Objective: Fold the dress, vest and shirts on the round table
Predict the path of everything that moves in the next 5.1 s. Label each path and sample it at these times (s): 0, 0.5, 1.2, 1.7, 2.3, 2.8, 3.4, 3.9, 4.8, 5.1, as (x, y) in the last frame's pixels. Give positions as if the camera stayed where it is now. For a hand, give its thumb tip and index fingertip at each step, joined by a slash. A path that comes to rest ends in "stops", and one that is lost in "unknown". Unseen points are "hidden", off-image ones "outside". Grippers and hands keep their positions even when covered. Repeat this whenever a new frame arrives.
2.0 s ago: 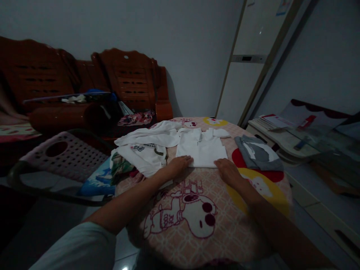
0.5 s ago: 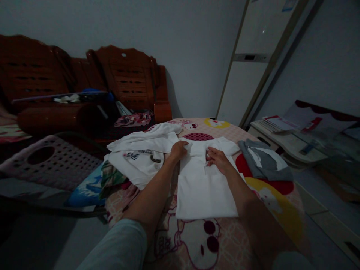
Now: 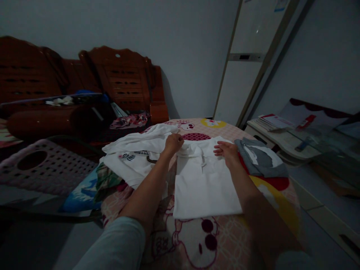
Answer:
left hand: (182, 141)/(182, 141) (178, 141)/(178, 138) (181, 136)/(181, 135) (193, 149)/(191, 146) (191, 147)/(191, 142) (194, 144)/(195, 144) (191, 137)/(194, 134) (177, 141)/(180, 139) (183, 139)/(187, 135) (188, 143)/(190, 140)
right hand: (217, 143)/(217, 143) (218, 135)/(219, 133) (210, 141)/(205, 138) (206, 156)/(204, 155) (209, 152)/(204, 146) (206, 149)/(206, 142) (209, 148)/(208, 149) (211, 153)/(210, 151) (209, 152)/(207, 149) (211, 151)/(212, 144)

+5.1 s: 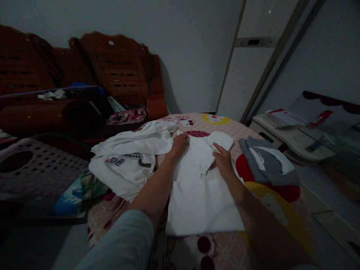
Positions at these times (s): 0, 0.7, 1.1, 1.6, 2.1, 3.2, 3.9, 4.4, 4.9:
left hand: (187, 143)/(189, 138) (190, 145)/(192, 138) (197, 150)/(198, 142) (197, 150)/(198, 142) (203, 148)/(207, 146) (196, 142)/(198, 135) (208, 143)/(211, 136) (217, 137)/(219, 131) (212, 134)/(221, 131)
right hand: (211, 153)/(213, 144) (213, 153)/(214, 147) (214, 156)/(212, 152) (209, 152)/(207, 153) (213, 154)/(213, 151) (208, 156)/(206, 157) (233, 147)/(231, 145) (234, 149)/(230, 146) (234, 146)/(230, 142)

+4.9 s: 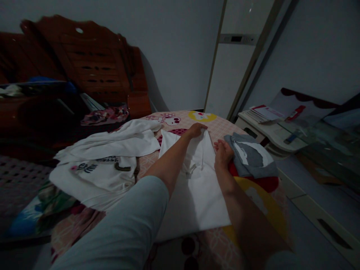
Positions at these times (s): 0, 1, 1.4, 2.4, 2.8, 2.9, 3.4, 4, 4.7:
left hand: (198, 132)/(207, 129) (174, 140)/(177, 135) (174, 146)/(177, 144) (181, 138)/(179, 138) (191, 139)/(188, 137) (193, 141)/(190, 139) (183, 151)/(185, 146) (191, 148)/(195, 138) (201, 160)/(203, 150)
right hand: (219, 143)/(215, 140) (198, 153)/(196, 148) (194, 156)/(192, 150) (202, 151)/(202, 149) (192, 155)/(194, 150) (190, 156)/(193, 153) (214, 144)/(215, 148) (215, 144)/(217, 148) (219, 140)/(218, 139)

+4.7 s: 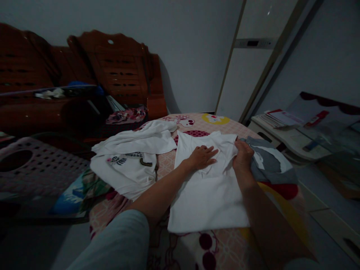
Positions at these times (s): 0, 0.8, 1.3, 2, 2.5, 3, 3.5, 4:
left hand: (215, 161)/(217, 151) (199, 148)/(199, 139) (191, 146)/(194, 140) (197, 149)/(199, 142) (187, 141)/(188, 134) (202, 148)/(204, 148) (196, 188)/(199, 176) (193, 181)/(192, 180)
right hand: (235, 143)/(234, 141) (206, 159)/(206, 156) (207, 168)/(203, 166) (216, 155)/(216, 148) (216, 155)/(218, 149) (223, 154)/(220, 153) (230, 182)/(226, 176) (237, 181)/(238, 181)

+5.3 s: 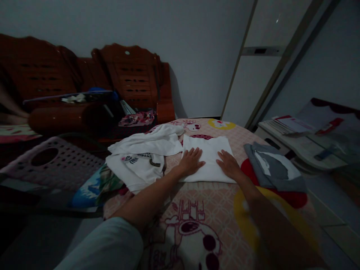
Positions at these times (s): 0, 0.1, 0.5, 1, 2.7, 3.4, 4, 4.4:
left hand: (204, 162)/(202, 151) (203, 162)/(201, 152) (203, 162)/(201, 151) (202, 161)/(200, 150) (188, 139)/(190, 136) (183, 159)/(190, 155) (186, 164)/(191, 163) (200, 159)/(201, 148)
right hand: (218, 160)/(216, 153) (217, 161)/(217, 153) (218, 161)/(219, 153) (217, 161)/(218, 153) (230, 139)/(230, 137) (237, 160)/(234, 157) (239, 164)/(234, 162) (228, 157)/(224, 149)

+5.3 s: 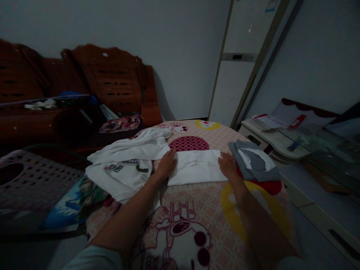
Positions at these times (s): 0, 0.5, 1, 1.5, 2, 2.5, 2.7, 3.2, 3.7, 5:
plain white shirt: (196, 167) (196, 167) (197, 167) (197, 167) (198, 166) (197, 167) (197, 167) (197, 167) (198, 168) (203, 170)
left hand: (175, 159)/(177, 150) (173, 159)/(171, 152) (174, 160)/(171, 153) (174, 160)/(171, 153) (174, 160)/(171, 153) (175, 159)/(173, 152) (175, 160)/(173, 153) (175, 160)/(173, 153) (177, 160)/(175, 152) (184, 159)/(182, 153)
right hand: (219, 157)/(218, 151) (219, 158)/(219, 154) (219, 158)/(219, 152) (240, 152)/(238, 148) (241, 157)/(239, 151) (207, 169)/(203, 163) (206, 169)/(202, 164) (206, 169)/(203, 163) (209, 171)/(205, 165) (214, 173)/(210, 167)

